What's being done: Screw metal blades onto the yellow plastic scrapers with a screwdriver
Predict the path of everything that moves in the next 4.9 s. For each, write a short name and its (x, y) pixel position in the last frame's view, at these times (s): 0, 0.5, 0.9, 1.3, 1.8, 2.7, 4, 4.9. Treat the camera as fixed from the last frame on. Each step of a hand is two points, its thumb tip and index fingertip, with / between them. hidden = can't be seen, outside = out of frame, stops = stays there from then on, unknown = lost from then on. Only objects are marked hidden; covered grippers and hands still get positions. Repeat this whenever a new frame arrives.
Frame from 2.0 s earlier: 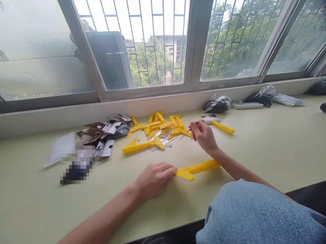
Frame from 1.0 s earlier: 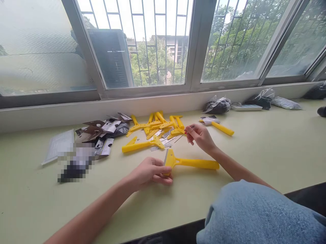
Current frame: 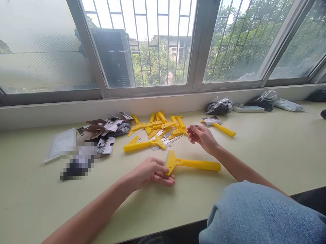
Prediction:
small screwdriver: (186, 134) (179, 147) (178, 149) (178, 153) (178, 150) (172, 152) (174, 153) (176, 156)
right hand: (190, 125)/(189, 131) (182, 134)/(182, 142) (181, 137)/(180, 144) (180, 139)/(180, 147) (181, 138)/(181, 145) (171, 149)/(164, 147) (178, 149)/(172, 147) (177, 152)/(180, 151)

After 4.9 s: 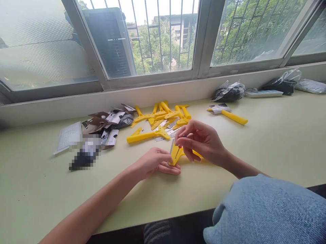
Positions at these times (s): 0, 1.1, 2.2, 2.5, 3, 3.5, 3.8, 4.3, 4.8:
yellow plastic scraper: (195, 153) (194, 154) (197, 157) (195, 157) (195, 159) (198, 159) (199, 157) (191, 156) (202, 156)
small screwdriver: (180, 146) (178, 146) (180, 149) (182, 146) (184, 146) (181, 150) (182, 146) (183, 147) (169, 113)
right hand: (181, 142)/(184, 141) (183, 142)/(173, 138) (178, 149)/(176, 148) (176, 147)/(186, 145) (182, 145)/(179, 141) (182, 150)/(178, 148) (179, 144)/(180, 144) (178, 146)/(188, 144) (163, 97)/(166, 104)

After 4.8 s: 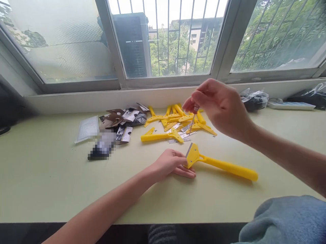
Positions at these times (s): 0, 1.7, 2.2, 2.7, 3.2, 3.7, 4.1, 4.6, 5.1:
yellow plastic scraper: (219, 164) (210, 142) (242, 142) (248, 150) (247, 143) (233, 134) (250, 155) (242, 152) (260, 161)
small screwdriver: (194, 117) (224, 127) (258, 144) (314, 171) (273, 192) (311, 190) outside outside (312, 138)
printed cardboard blade sleeve: hidden (222, 140) (234, 127) (247, 149) (237, 123) (225, 130) (245, 157) (238, 153) (223, 159)
left hand: (189, 166)/(193, 166) (195, 149)/(189, 149) (226, 150)/(211, 151) (232, 155)/(210, 155) (235, 154)/(220, 159) (217, 146)/(206, 150) (227, 156)/(215, 159) (227, 153)/(217, 158) (231, 155)/(219, 155)
right hand: (189, 100)/(191, 107) (230, 140)/(229, 134) (248, 140)/(247, 134) (257, 129)/(262, 142) (226, 142)/(234, 157) (286, 123)/(285, 140) (275, 155)/(285, 163) (287, 166)/(279, 160) (258, 173)/(274, 174)

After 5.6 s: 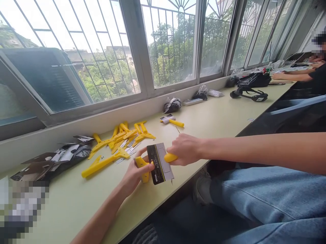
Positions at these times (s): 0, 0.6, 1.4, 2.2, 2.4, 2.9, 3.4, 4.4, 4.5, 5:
yellow plastic scraper: (166, 158) (163, 155) (159, 153) (178, 120) stops
yellow plastic scraper: (106, 163) (106, 163) (106, 163) (106, 163) (106, 161) (124, 151) (190, 148) (199, 159) stops
small screwdriver: (178, 131) (182, 129) (185, 131) hidden hidden hidden hidden hidden hidden hidden
printed cardboard blade sleeve: (159, 163) (156, 160) (148, 155) (169, 117) stops
metal scraper blade: hidden hidden hidden hidden hidden hidden hidden (125, 153) (126, 153) (118, 151)
left hand: (154, 164)/(151, 145) (155, 160)/(146, 148) (151, 155)/(150, 160) (135, 152)/(134, 154) (114, 159)/(115, 153) (127, 147)/(122, 150) (178, 143)/(178, 151) (123, 156)/(121, 155) (123, 156)/(121, 154) (120, 150)/(118, 150)
right hand: (170, 162)/(177, 157) (169, 160)/(178, 152) (168, 157)/(177, 152) (183, 140)/(186, 136) (184, 150)/(185, 147) (170, 151)/(175, 152) (177, 133)/(179, 139) (175, 154)/(184, 158) stops

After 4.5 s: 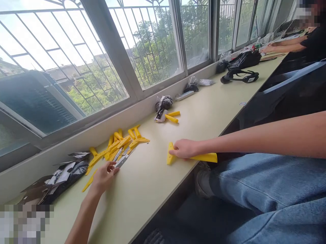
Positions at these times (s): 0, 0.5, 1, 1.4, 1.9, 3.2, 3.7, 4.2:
yellow plastic scraper: (194, 156) (190, 157) (174, 160) (175, 161) (177, 170) (172, 168) (172, 168) (161, 168)
small screwdriver: hidden hidden hidden (186, 140) (170, 162) hidden hidden (173, 146)
metal scraper blade: (121, 163) (111, 164) (143, 165) (139, 166) (142, 166) (151, 166) (149, 166) (149, 175)
left hand: (118, 167)/(117, 165) (112, 162)/(112, 162) (147, 166)/(147, 167) (141, 163)/(143, 167) (146, 165)/(146, 165) (152, 171)/(146, 179) (147, 168)/(146, 176) (151, 180)/(153, 173)
right hand: (168, 155)/(178, 158) (167, 155)/(176, 158) (158, 157)/(161, 157) (166, 174)/(174, 165) (167, 177)/(171, 174) (162, 173)/(163, 168) (160, 171)/(161, 167) (160, 176)/(156, 177)

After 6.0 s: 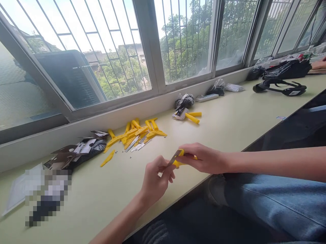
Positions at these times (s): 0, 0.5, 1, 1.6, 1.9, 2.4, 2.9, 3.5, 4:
yellow plastic scraper: (190, 157) (212, 171) (189, 161) (185, 161) (186, 160) (187, 161) stops
small screwdriver: hidden hidden hidden hidden hidden (165, 151) hidden hidden (193, 131)
metal scraper blade: (172, 161) (177, 173) (165, 168) (163, 167) (163, 167) (162, 173) (162, 165) (164, 160) hidden
yellow plastic clamp plate: (160, 133) (160, 133) (160, 133) (162, 142) (164, 148) (164, 166) (166, 164) (167, 164) (170, 162)
left hand: (176, 165)/(168, 173) (181, 168)/(186, 174) (170, 162)/(170, 165) (167, 164)/(168, 162) (168, 162)/(169, 161) (165, 151)/(173, 162) (165, 153)/(173, 163) (173, 160)/(168, 162) (168, 168)/(171, 168)
right hand: (178, 161)/(181, 165) (179, 168)/(187, 176) (169, 138)/(171, 135) unknown

